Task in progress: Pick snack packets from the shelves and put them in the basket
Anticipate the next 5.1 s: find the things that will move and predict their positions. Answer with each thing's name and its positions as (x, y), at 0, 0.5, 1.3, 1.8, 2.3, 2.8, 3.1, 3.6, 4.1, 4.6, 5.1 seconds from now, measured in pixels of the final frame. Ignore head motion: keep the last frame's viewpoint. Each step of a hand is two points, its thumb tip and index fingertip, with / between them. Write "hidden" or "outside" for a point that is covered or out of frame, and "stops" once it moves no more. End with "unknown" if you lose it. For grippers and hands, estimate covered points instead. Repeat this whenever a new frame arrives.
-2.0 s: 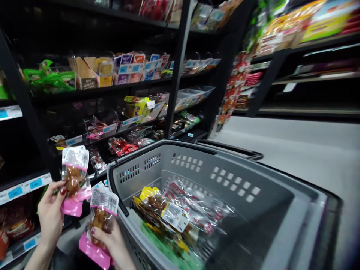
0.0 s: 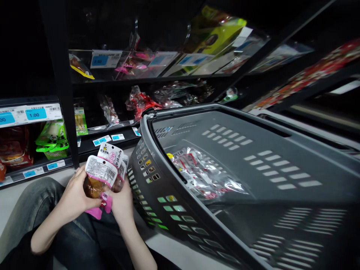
bunch of pink snack packets: (105, 180) (108, 182) (102, 180) (102, 190) (98, 189) (76, 170) (69, 163) (80, 172) (82, 173) stops
pink snack packet: (98, 184) (98, 195) hidden hidden hidden hidden hidden hidden hidden hidden hidden
pink snack packet: hidden hidden (95, 236) (95, 236) (95, 236) (96, 232) (108, 205) (118, 218) (120, 224) (115, 191) (134, 190)
left hand: (100, 197)/(100, 168) (108, 202)/(108, 191) (92, 177)/(77, 147) (100, 183)/(88, 163) (98, 189)/(100, 177) (78, 171)/(79, 160) (70, 165)/(69, 156) (88, 173)/(84, 160) stops
right hand: (102, 183)/(112, 171) (109, 180)/(119, 172) (104, 183)/(106, 172) (100, 193)/(99, 176) (114, 181)/(111, 167) (86, 222)/(91, 206) (105, 194)/(101, 188) (126, 215)/(111, 176) (121, 198)/(110, 193) (120, 193)/(113, 179) (122, 189)/(115, 174)

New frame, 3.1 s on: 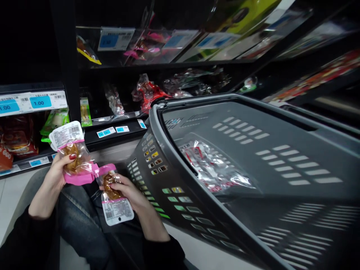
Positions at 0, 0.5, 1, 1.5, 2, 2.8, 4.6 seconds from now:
bunch of pink snack packets: (74, 154) (85, 162) (87, 164) (88, 164) (87, 165) (106, 180) (107, 195)
pink snack packet: (114, 194) (127, 207) (128, 212) (124, 180) (144, 180) (118, 181) hidden
left hand: (75, 155)/(74, 147) (93, 164)/(89, 151) (94, 164)/(91, 153) (94, 165)/(90, 149) (94, 164)/(89, 151) (107, 174)/(97, 162) (105, 202)/(112, 175)
right hand: (109, 184)/(105, 178) (133, 204)/(117, 167) (127, 187)/(116, 183) (127, 182)/(119, 169) (129, 179)/(121, 164) (113, 172)/(108, 169) (120, 169)/(115, 167)

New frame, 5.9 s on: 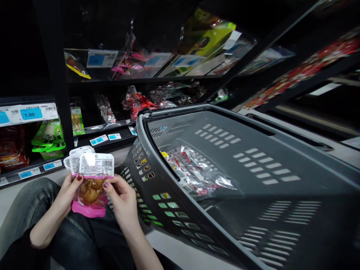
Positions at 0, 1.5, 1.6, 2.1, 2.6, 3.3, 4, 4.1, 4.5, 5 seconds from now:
bunch of pink snack packets: (91, 185) (94, 187) (94, 187) (94, 187) (86, 186) (90, 193) (92, 195) (91, 195) (88, 192) (91, 189)
left hand: (83, 172)/(85, 167) (81, 170)/(81, 169) (81, 170)/(82, 169) (82, 170)/(84, 166) (82, 171)/(81, 169) (83, 180)/(83, 174) (91, 179)/(89, 174) (91, 180)/(88, 175) (84, 179)/(81, 176) (84, 173)/(84, 171)
right hand: (104, 181)/(104, 185) (111, 187)/(111, 194) (111, 186)/(111, 193) (110, 186)/(111, 193) (143, 177)/(139, 175) (104, 181)/(103, 168) (106, 176)/(105, 166) (108, 175)/(106, 166) (107, 183)/(111, 172) (106, 183)/(101, 187)

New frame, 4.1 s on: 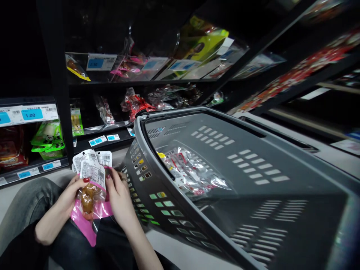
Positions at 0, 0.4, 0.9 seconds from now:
left hand: (90, 180)/(88, 175) (83, 178)/(80, 176) (84, 173)/(83, 171)
right hand: (107, 175)/(105, 166) (106, 182)/(110, 172) (105, 182)/(100, 186)

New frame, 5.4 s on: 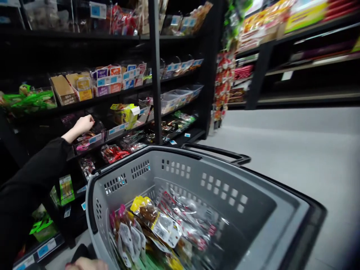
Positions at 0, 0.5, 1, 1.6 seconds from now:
pink snack packet: hidden (90, 135) (68, 201) (55, 241)
left hand: (99, 126)/(97, 124) (93, 126)/(91, 125) (60, 209)/(59, 201) (52, 252)/(67, 230)

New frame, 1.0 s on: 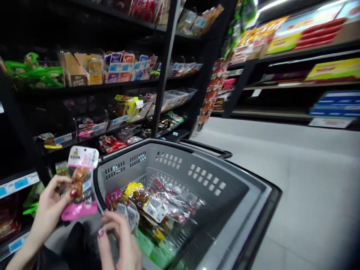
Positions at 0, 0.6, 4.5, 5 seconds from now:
pink snack packet: (80, 182) (65, 220) (86, 206) (73, 211)
pink snack packet: hidden hidden (79, 240) (83, 230)
left hand: (73, 189)/(70, 183) (65, 229)/(76, 209) (50, 262)/(90, 236) (72, 238)/(78, 257)
right hand: (104, 229)/(103, 215) (64, 248)/(62, 233) (91, 222)/(93, 217) (79, 223)/(84, 215)

